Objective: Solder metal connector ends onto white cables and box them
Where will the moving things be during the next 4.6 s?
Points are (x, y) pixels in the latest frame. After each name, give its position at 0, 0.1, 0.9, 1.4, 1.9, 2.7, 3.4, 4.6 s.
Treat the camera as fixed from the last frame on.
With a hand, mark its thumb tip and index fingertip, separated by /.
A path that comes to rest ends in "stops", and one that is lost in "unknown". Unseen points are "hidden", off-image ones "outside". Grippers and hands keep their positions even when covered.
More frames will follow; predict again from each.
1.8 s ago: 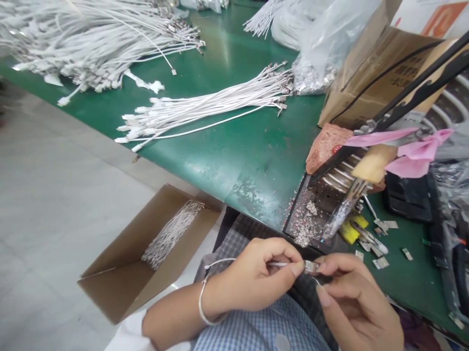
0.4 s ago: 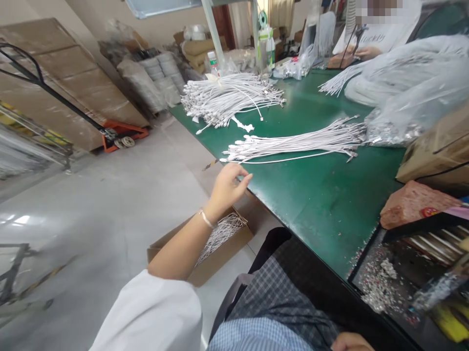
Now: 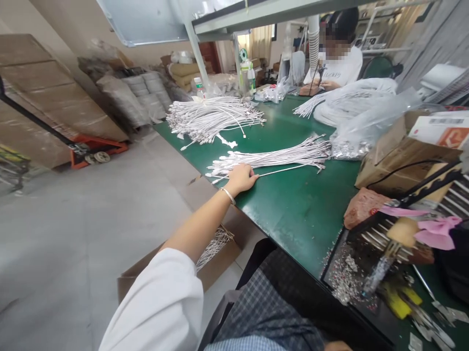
white cable with metal connector: (270, 173) (270, 174) (244, 303) (294, 319) (323, 332) (301, 312) (301, 310) (310, 281)
left hand: (257, 175)/(253, 176) (255, 176)/(252, 180) (208, 301)/(193, 313) (326, 344)/(326, 335) outside (344, 341)/(349, 350) (342, 342)/outside (339, 295)/(349, 302)

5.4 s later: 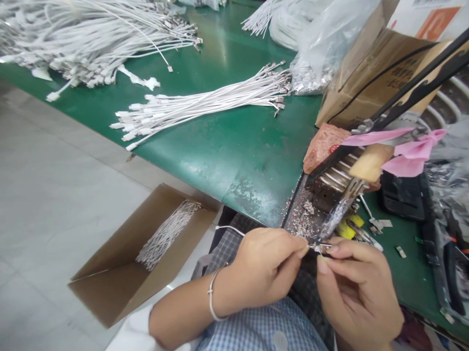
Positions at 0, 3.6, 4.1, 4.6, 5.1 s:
white cable with metal connector: hidden (216, 256) (235, 289) (267, 287) (273, 263)
left hand: (297, 251)/(308, 253) (185, 343)/(188, 333) (235, 264)/(256, 264) (300, 297)/(295, 303) (305, 273)/(301, 280)
right hand: (320, 262)/(320, 268) (203, 278)/(216, 273) (244, 312)/(247, 318) unknown

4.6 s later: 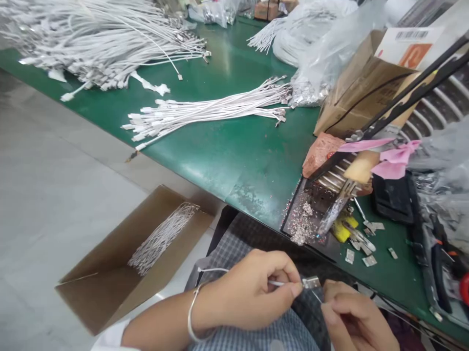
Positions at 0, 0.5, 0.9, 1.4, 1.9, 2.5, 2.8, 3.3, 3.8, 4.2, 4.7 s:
white cable with metal connector: (268, 282) (273, 259) (259, 251) (260, 245) (256, 243) (255, 244) (255, 244) (254, 243) (254, 248) (254, 250) (257, 243)
left hand: (299, 291)/(294, 297) (304, 268)/(301, 275) (302, 249)/(305, 256) (305, 245)/(309, 251) (296, 245)/(310, 252) (293, 249)/(305, 256) (294, 246)/(308, 252) (294, 246)/(307, 253) (292, 252)/(304, 261) (295, 257)/(306, 264) (300, 244)/(300, 250)

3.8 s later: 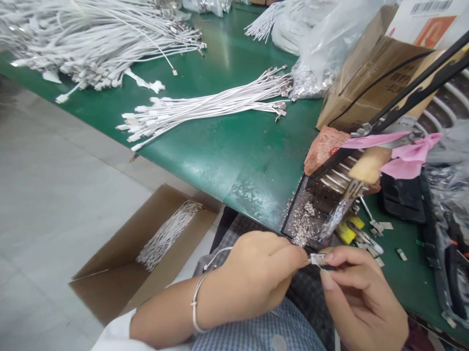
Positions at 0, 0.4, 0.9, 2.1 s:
white cable with metal connector: (253, 252) (253, 254) (256, 247) (261, 239)
left hand: (292, 258)/(305, 266) (295, 262)/(307, 270) (301, 248)/(301, 254) (298, 246)/(299, 253)
right hand: (324, 273)/(327, 285) (326, 278)/(331, 294) (321, 260)/(321, 266) (320, 256)/(322, 262)

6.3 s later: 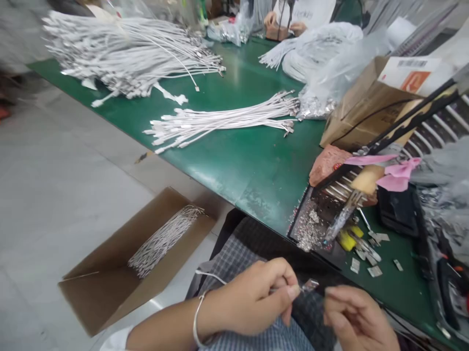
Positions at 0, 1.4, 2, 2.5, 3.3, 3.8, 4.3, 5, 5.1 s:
white cable with metal connector: (256, 288) (265, 279) (267, 291) (267, 287) (272, 282) (265, 278) stops
red-handled scissors: hidden hidden hidden hidden outside hidden hidden (311, 299) (311, 298)
left hand: (301, 289)/(296, 298) (299, 287)/(307, 298) (313, 304)/(303, 303) (310, 301)/(308, 304) (305, 292)/(301, 302) (307, 280)/(295, 288) (311, 281)/(298, 289) (305, 292)/(299, 293) (304, 292)/(299, 292)

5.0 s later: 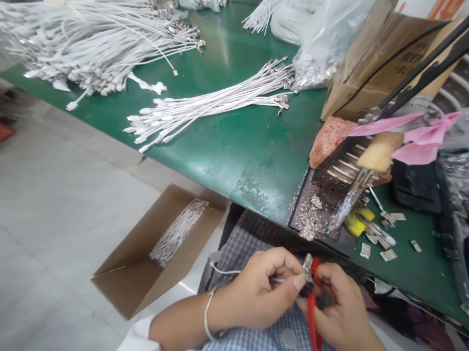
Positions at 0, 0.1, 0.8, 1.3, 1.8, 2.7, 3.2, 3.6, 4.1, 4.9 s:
white cable with metal connector: (260, 276) (260, 276) (253, 279) (249, 281) (248, 282) (249, 269) (252, 261) (250, 282) (249, 284) (249, 290)
red-handled scissors: (313, 294) (313, 294) (307, 293) (307, 293) (313, 299) (310, 299) (313, 305) (309, 297) (305, 303) (302, 309)
left hand: (306, 286)/(300, 287) (306, 286)/(301, 286) (299, 276)/(296, 287) (289, 285)/(287, 290) (290, 273)/(289, 280) (296, 287)/(292, 291) (291, 286)/(298, 283) (292, 294)/(291, 296) (288, 291)/(289, 292) (288, 279)/(296, 284)
right hand: (296, 293)/(313, 288) (295, 291)/(313, 286) (292, 290)/(308, 290) (305, 297)/(288, 292) (306, 303)/(307, 298) (300, 296)/(313, 299) (292, 303)/(305, 292) (305, 287)/(309, 292) (285, 310)/(292, 304) (300, 304)/(288, 301)

